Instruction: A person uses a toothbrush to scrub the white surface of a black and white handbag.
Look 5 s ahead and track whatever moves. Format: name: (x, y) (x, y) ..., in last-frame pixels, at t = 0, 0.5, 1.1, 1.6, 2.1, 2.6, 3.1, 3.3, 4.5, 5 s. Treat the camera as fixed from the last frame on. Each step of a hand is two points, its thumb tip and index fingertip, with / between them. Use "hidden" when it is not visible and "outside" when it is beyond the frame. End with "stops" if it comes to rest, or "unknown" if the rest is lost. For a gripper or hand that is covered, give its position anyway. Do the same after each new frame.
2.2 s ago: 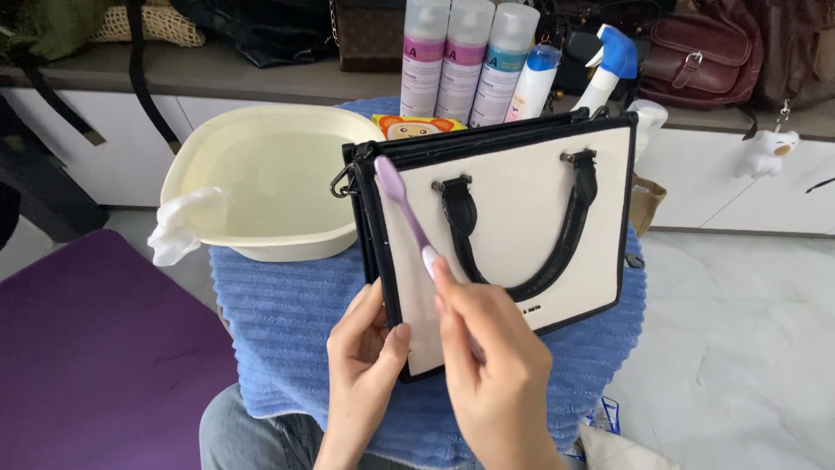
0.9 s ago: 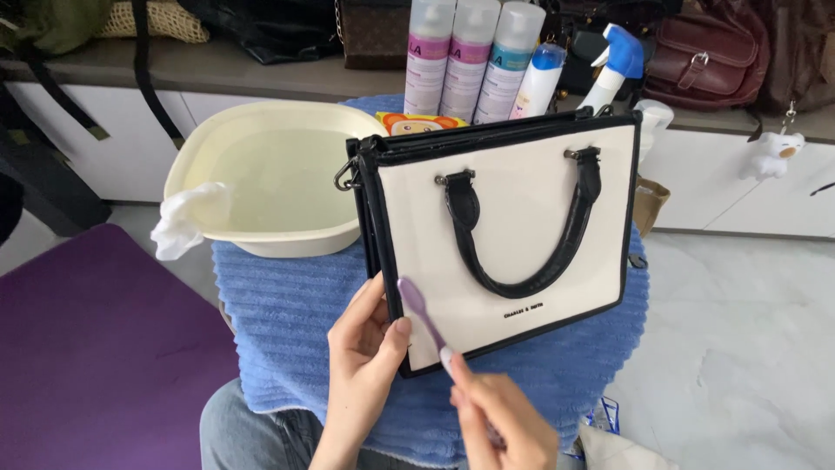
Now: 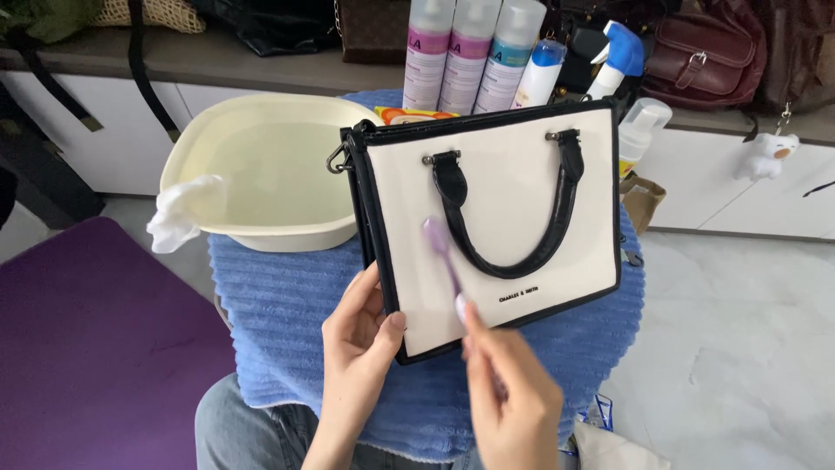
purple toothbrush: (459, 296) (467, 312) (452, 346) (484, 329) (448, 352) (478, 330) (471, 334) (447, 353) stops
right hand: (472, 348)/(470, 306) (476, 365)/(478, 324) (466, 389)/(459, 354) (497, 375)/(494, 336) (471, 397)/(459, 358) (496, 375)/(489, 340) (492, 380)/(483, 344) (475, 391)/(459, 358) (476, 392)/(460, 356) (462, 388)/(451, 353)

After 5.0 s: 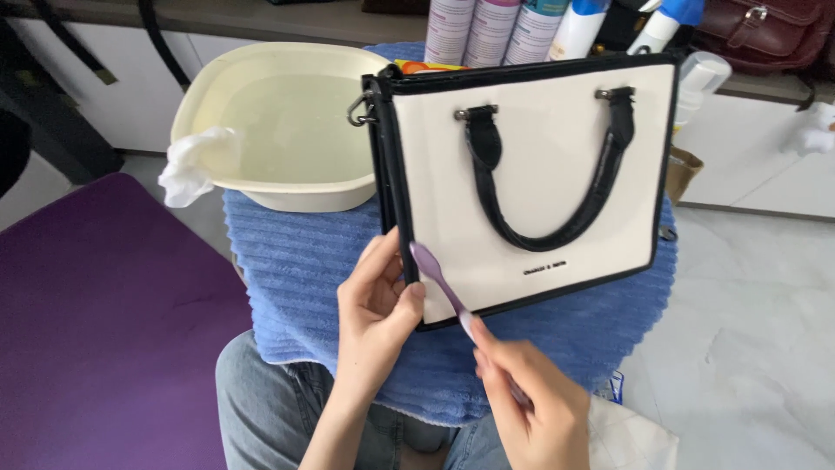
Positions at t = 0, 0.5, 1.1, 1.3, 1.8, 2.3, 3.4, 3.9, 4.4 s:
purple toothbrush: (465, 315) (448, 276) (440, 221) (452, 309) (437, 195) (451, 269) (440, 213) (447, 274) (465, 251)
left hand: (423, 280)/(411, 221) (420, 277)/(408, 217) (420, 277)/(408, 217) (420, 276)/(412, 222) (421, 277)/(413, 220) (422, 277)/(418, 225) (422, 284)/(428, 242) (420, 279)/(419, 229) (422, 277)/(412, 222)
right hand: (482, 356)/(472, 321) (473, 324)/(459, 288) (466, 270)/(451, 232) (476, 350)/(459, 315) (462, 244)/(449, 205) (476, 313)/(461, 276) (468, 266)/(450, 224) (472, 320)/(457, 286) (480, 309)/(472, 267)

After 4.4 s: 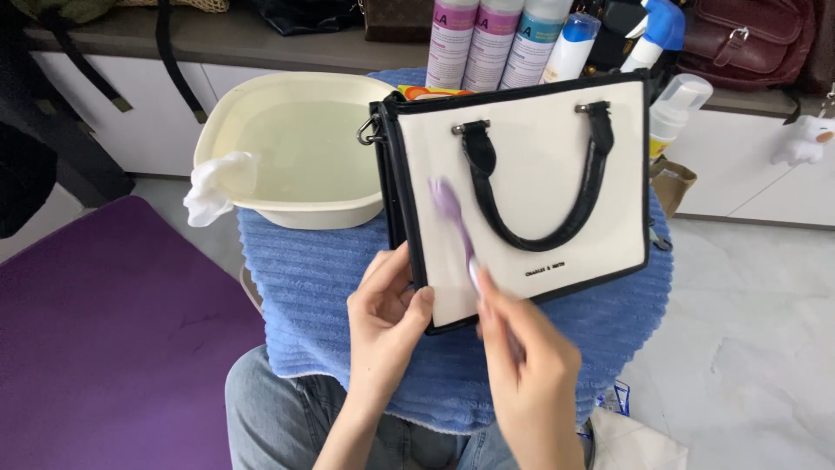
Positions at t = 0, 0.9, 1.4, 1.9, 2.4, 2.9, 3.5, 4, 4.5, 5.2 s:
black and white handbag: (521, 196) (522, 201) (532, 219) (534, 210) (525, 210) (520, 217) (520, 209) (518, 209) (526, 228) (521, 212)
purple toothbrush: (471, 260) (583, 360) (579, 364) (573, 361) (503, 328) (513, 306) (504, 318) (578, 262) (643, 23) (525, 221)
left hand: (432, 285)/(421, 234) (431, 293)/(421, 250) (450, 314)/(430, 288) (443, 312)/(433, 288) (438, 271)/(438, 280) (436, 297)/(429, 294) (433, 289)/(427, 279) (431, 290)/(426, 279) (437, 309)/(433, 297) (430, 289)/(434, 273)
right hand: (487, 314)/(478, 275) (580, 391)/(574, 353) (581, 397)/(569, 357) (588, 397)/(568, 359) (535, 372)/(520, 331) (530, 347)/(515, 313) (532, 357)/(526, 323) (558, 258)/(573, 241) outside/(610, 40) (549, 261)/(532, 224)

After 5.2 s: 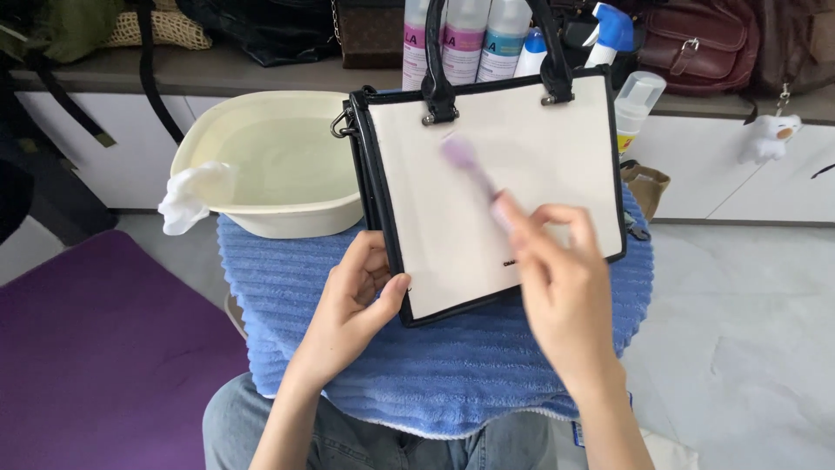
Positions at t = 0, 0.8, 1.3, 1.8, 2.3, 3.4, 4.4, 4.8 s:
purple toothbrush: (496, 202) (485, 200) (446, 230) (418, 225) (433, 221) (511, 201) (463, 238) (472, 229)
right hand: (523, 241)/(502, 203) (509, 245)/(492, 201) (480, 276)/(453, 228) (455, 276)/(426, 223) (467, 266)/(438, 216) (530, 256)/(514, 205) (511, 279)/(482, 232) (516, 271)/(487, 227)

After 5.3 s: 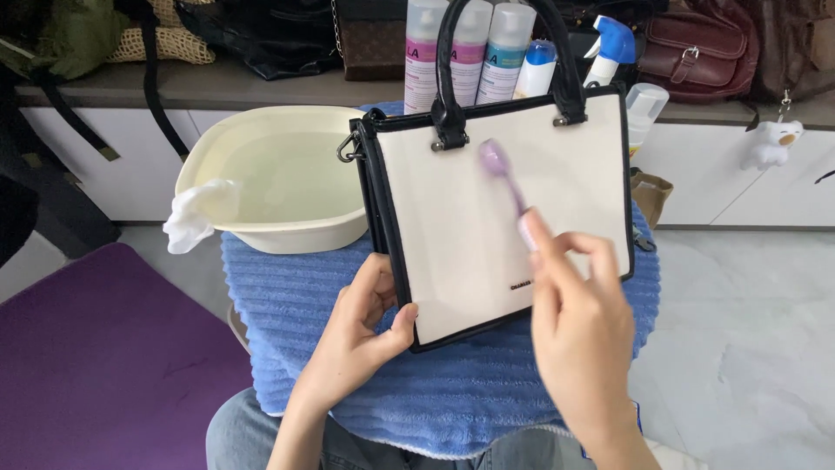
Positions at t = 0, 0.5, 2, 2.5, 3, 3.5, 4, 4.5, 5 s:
purple toothbrush: (522, 215) (524, 199) (525, 206) (576, 194) (537, 220) (481, 263) (514, 247) (547, 220) (531, 231)
right hand: (543, 269)/(526, 225) (558, 249)/(535, 201) (561, 253)/(542, 203) (587, 246)/(578, 198) (558, 271)/(544, 220) (525, 301)/(502, 257) (545, 291)/(527, 245) (561, 268)/(549, 226) (555, 276)/(537, 233)

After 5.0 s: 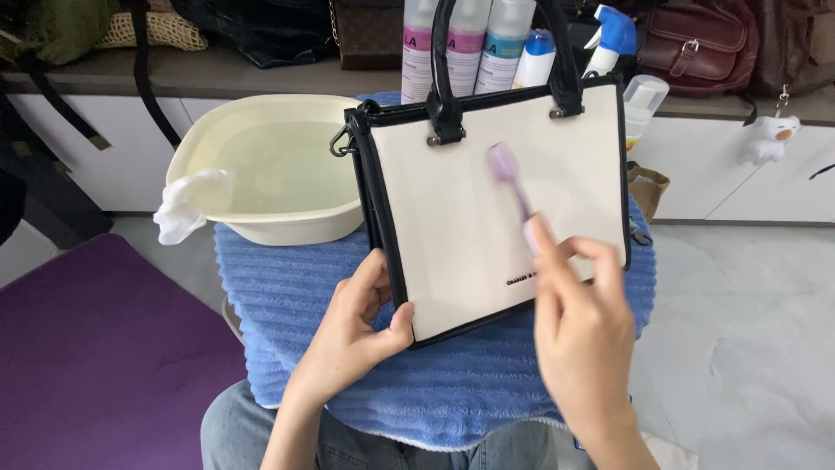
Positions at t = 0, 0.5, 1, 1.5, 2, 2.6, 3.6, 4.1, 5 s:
purple toothbrush: (528, 222) (533, 213) (507, 213) (492, 183) (502, 171) (538, 159) (524, 178) (502, 212) (510, 239)
right hand: (552, 267)/(534, 224) (552, 258)/(539, 217) (546, 237)/(519, 206) (542, 188)/(500, 168) (554, 178)/(512, 161) (571, 166)/(545, 147) (548, 195)/(527, 170) (536, 222)/(513, 198) (532, 264)/(522, 236)

